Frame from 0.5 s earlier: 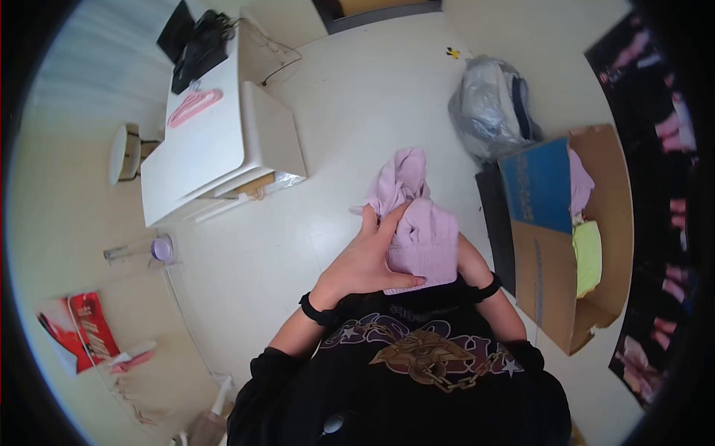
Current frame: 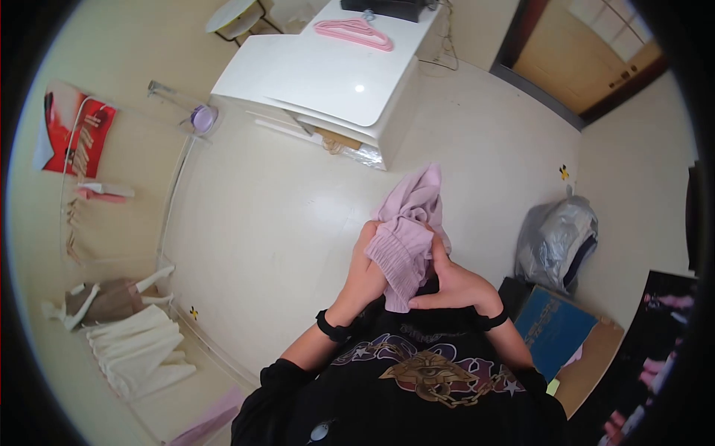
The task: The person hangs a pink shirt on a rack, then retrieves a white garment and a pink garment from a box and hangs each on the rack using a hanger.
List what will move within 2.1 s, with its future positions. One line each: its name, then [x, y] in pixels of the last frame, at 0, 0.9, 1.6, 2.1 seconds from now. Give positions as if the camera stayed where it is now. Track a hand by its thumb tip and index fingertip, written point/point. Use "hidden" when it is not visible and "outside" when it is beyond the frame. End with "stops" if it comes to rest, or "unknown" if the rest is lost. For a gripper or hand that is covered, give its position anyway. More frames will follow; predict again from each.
pink garment with elastic waistband: [407, 234] [301, 163] [232, 97] [230, 106]
left hand: [398, 240]/[394, 229] [244, 201]/[241, 189] [185, 136]/[179, 124] [196, 146]/[195, 135]
right hand: [411, 300]/[426, 222] [358, 135]/[334, 130] [284, 62]/[265, 53] [262, 80]/[265, 77]

